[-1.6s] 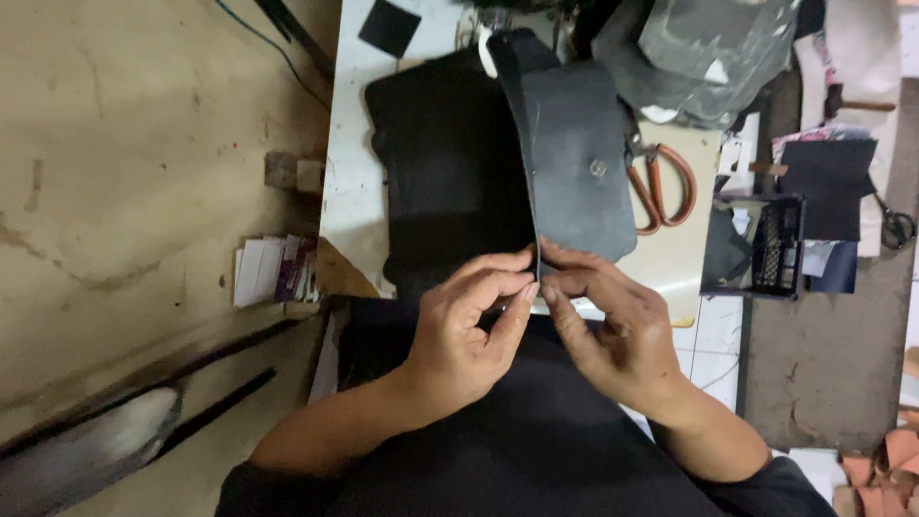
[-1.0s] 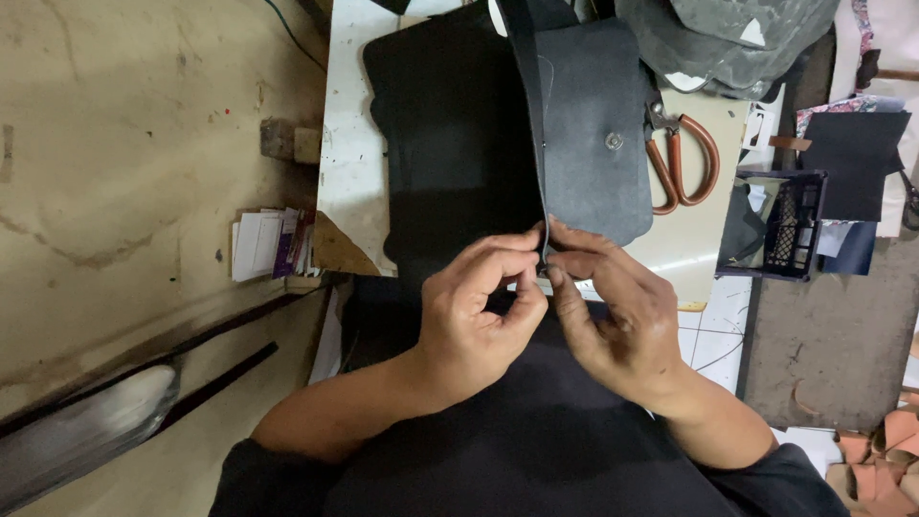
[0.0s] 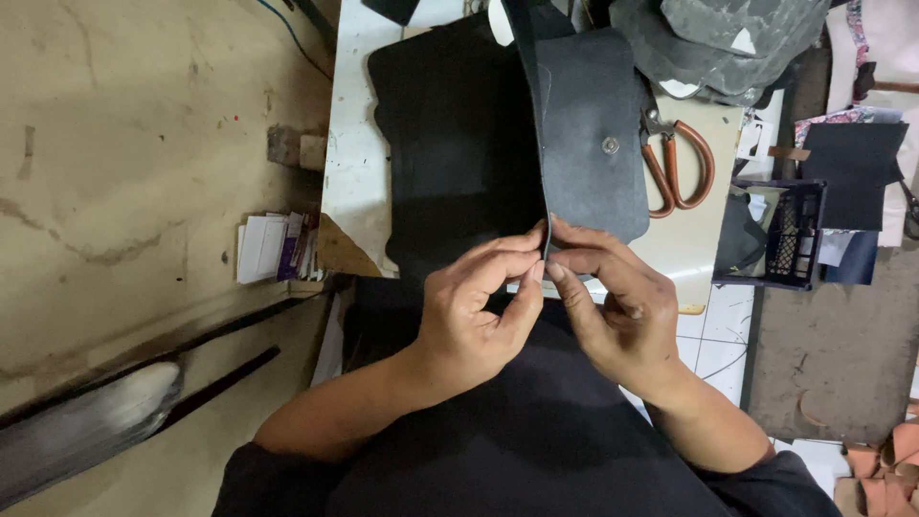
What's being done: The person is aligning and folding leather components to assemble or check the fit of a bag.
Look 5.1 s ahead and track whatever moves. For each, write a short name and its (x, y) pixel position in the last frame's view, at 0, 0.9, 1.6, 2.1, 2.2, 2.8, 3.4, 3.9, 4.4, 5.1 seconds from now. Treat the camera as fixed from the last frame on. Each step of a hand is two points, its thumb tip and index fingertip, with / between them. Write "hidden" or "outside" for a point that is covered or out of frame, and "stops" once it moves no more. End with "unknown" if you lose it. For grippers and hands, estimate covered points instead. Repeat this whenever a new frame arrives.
black leather bag panel with metal snap and attached gusset: (586, 144) (595, 142) (598, 140) (596, 139) (598, 139) (601, 135) stops
left hand: (537, 268)/(538, 263) (549, 269)/(551, 261) (552, 266)/(561, 264) (564, 273)/(569, 265) (565, 271)/(568, 266) (569, 260)/(574, 258) (571, 262)/(579, 263) (569, 261)/(576, 262) (566, 265)/(575, 264) (556, 266)/(564, 264)
right hand: (554, 273)/(550, 264) (566, 273)/(564, 263) (572, 275)/(570, 266) (575, 275)/(574, 264) (573, 269)/(572, 261) (582, 260)/(580, 260) (576, 275)/(581, 260) (581, 256)/(578, 250) (577, 264)/(575, 255) (578, 262)/(570, 261)

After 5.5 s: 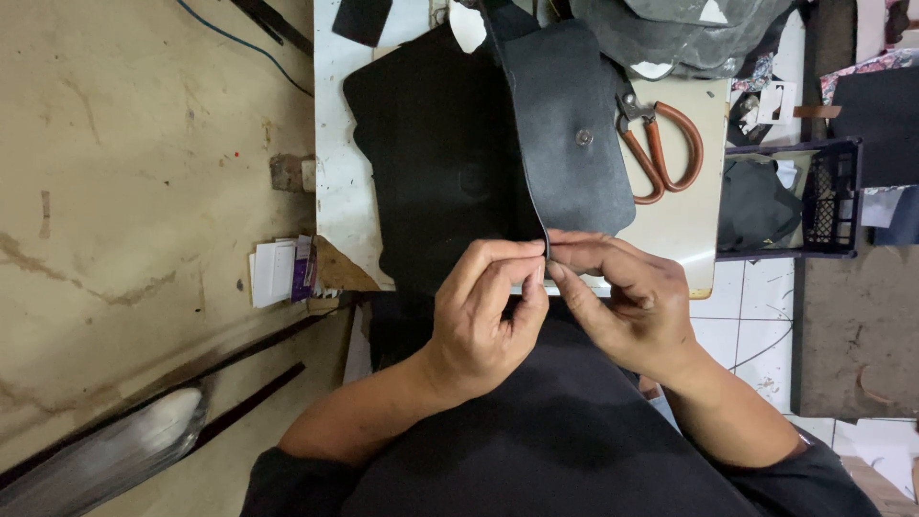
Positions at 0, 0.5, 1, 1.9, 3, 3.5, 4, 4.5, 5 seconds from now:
black leather bag panel with metal snap and attached gusset: (564, 135) (565, 134) (554, 140) (551, 142) (563, 144) (573, 145) (559, 146) (543, 142) (557, 130)
left hand: (536, 268)/(543, 264) (541, 263)/(544, 258) (514, 270)/(517, 269) (510, 262)/(516, 260) (491, 270)/(496, 265) (508, 259)/(514, 269) (525, 254)/(531, 252) (521, 239)/(525, 249) (547, 238)/(553, 251)
right hand: (552, 264)/(546, 254) (556, 255)/(545, 250) (532, 265)/(526, 257) (540, 250)/(537, 245) (511, 276)/(511, 272) (531, 260)/(537, 257) (552, 247)/(544, 242) (544, 243)/(534, 243) (570, 230)/(567, 235)

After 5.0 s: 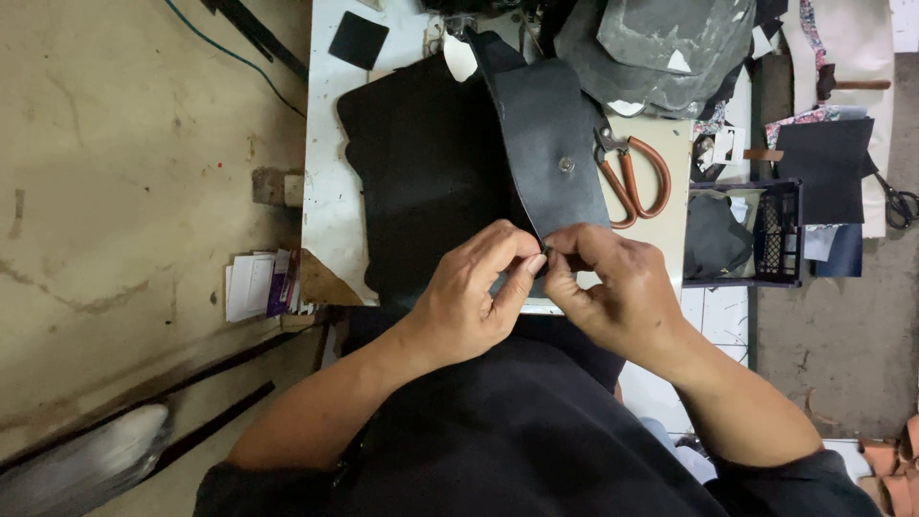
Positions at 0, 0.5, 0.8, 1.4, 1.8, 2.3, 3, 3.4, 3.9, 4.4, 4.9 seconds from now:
black leather bag panel with metal snap and attached gusset: (546, 158) (545, 160) (545, 161) (559, 163) (570, 166) (568, 153) (572, 161) (565, 161) (547, 167) (556, 173) (562, 176)
left hand: (535, 257)/(540, 269) (528, 261)/(529, 276) (527, 262)/(528, 277) (525, 264)/(518, 286) (555, 260)/(538, 279) (589, 255)/(573, 269) (565, 249)/(551, 271) (543, 258)/(527, 269) (537, 261)/(530, 296) (539, 277)/(514, 306) (522, 292)/(479, 309)
right hand: (555, 250)/(552, 255) (551, 255)/(537, 260) (539, 268)/(534, 270) (537, 268)/(549, 283) (578, 266)/(571, 242) (587, 257)/(585, 250) (592, 247)/(577, 258) (547, 254)/(558, 283) (540, 255)/(554, 302) (529, 294)/(533, 315) (519, 288)/(544, 316)

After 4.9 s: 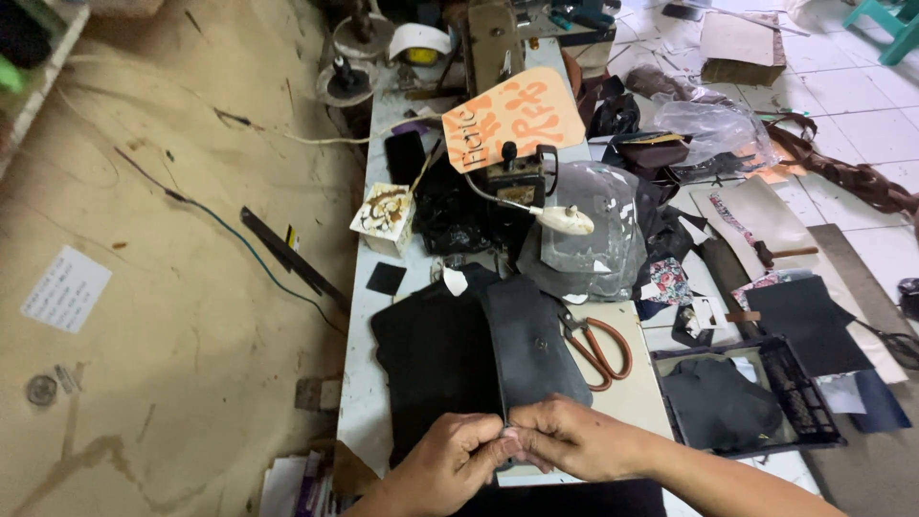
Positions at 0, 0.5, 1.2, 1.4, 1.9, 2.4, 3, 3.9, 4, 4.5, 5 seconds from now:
black leather bag panel with metal snap and attached gusset: (526, 349) (527, 346) (528, 353) (539, 348) (530, 352) (532, 348) (527, 351) (507, 342) (507, 341) (515, 345) (526, 346)
left hand: (514, 442)/(483, 464) (521, 438)/(516, 478) (504, 429)/(496, 481) (500, 437)/(504, 479) (526, 447)/(510, 487) (528, 455)/(507, 492) (525, 439)/(502, 490) (519, 404)/(514, 446) (522, 413)/(506, 444) (539, 430)/(517, 456) (528, 429)/(510, 460)
right hand: (509, 436)/(535, 461) (534, 420)/(561, 453) (544, 416)/(568, 456) (544, 428)/(559, 466) (516, 462)/(539, 479) (517, 445)/(542, 482) (548, 440)/(570, 476) (530, 399)/(543, 441) (536, 393)/(542, 434) (548, 421)/(534, 416) (545, 414)/(549, 420)

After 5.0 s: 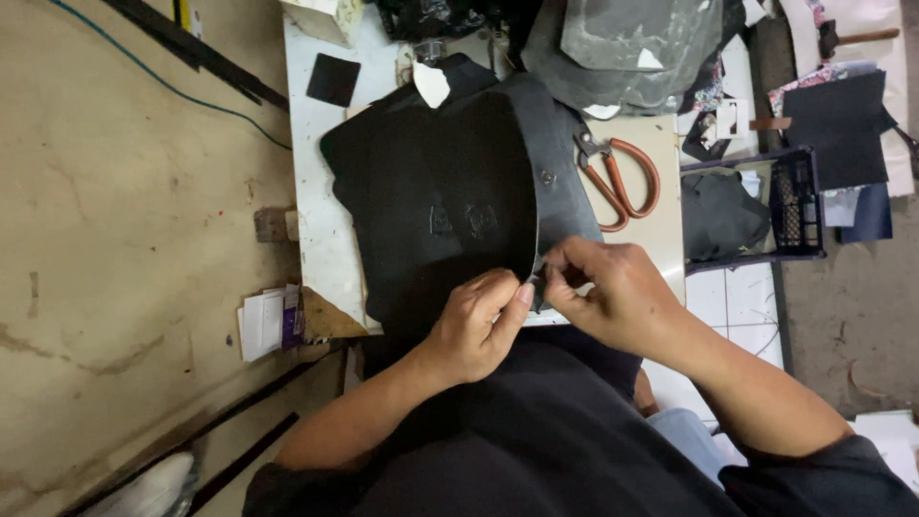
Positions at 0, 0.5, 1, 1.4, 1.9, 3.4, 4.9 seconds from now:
black leather bag panel with metal snap and attached gusset: (534, 184) (506, 184) (507, 184) (511, 187) (506, 185) (513, 187) (550, 239)
left hand: (530, 291)/(506, 322) (511, 274)/(501, 301) (529, 286)/(506, 310) (499, 271)/(485, 308) (512, 250)/(481, 167) (489, 215)/(465, 130) (464, 226)/(481, 223)
right hand: (551, 269)/(555, 275) (541, 272)/(537, 268) (517, 276)/(508, 271) (546, 239)/(551, 255) (504, 270)/(504, 270) (529, 235)/(528, 235) (663, 126)/(641, 161)

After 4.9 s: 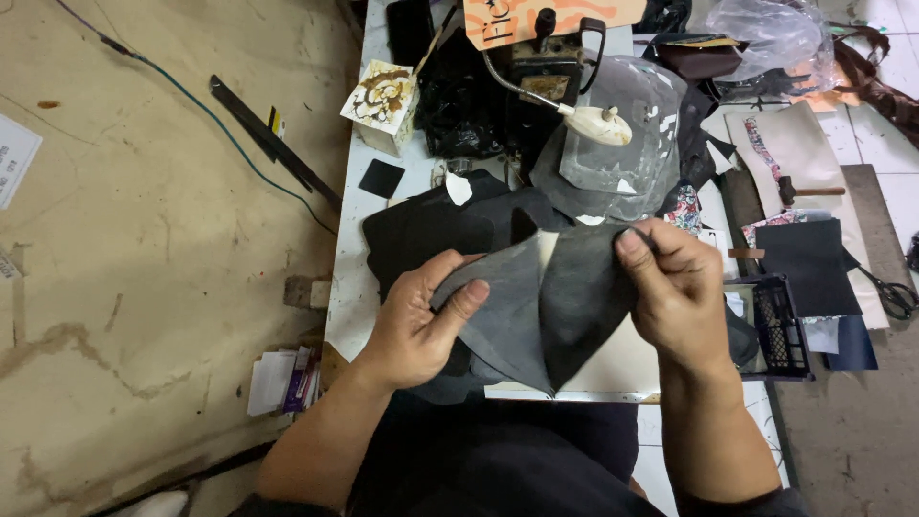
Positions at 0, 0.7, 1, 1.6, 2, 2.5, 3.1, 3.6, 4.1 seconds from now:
black leather bag panel with metal snap and attached gusset: (546, 304) (522, 260) (527, 244) (526, 261) (521, 272) (532, 270) (513, 258) (513, 258) (524, 271)
left hand: (481, 284)/(493, 285) (505, 255)/(498, 214) (517, 260)/(499, 202) (495, 238)/(500, 205) (490, 241)/(509, 209) (515, 257)/(495, 244) (492, 252)/(472, 254) (504, 245)/(473, 233) (526, 255)/(523, 239)
right hand: (631, 230)/(617, 254) (528, 316)/(524, 294) (559, 268)/(551, 274) (586, 266)/(575, 276) (587, 247)/(579, 263) (605, 256)/(592, 273) (567, 285)/(562, 302) (550, 296)/(546, 310) (533, 267)/(543, 260)

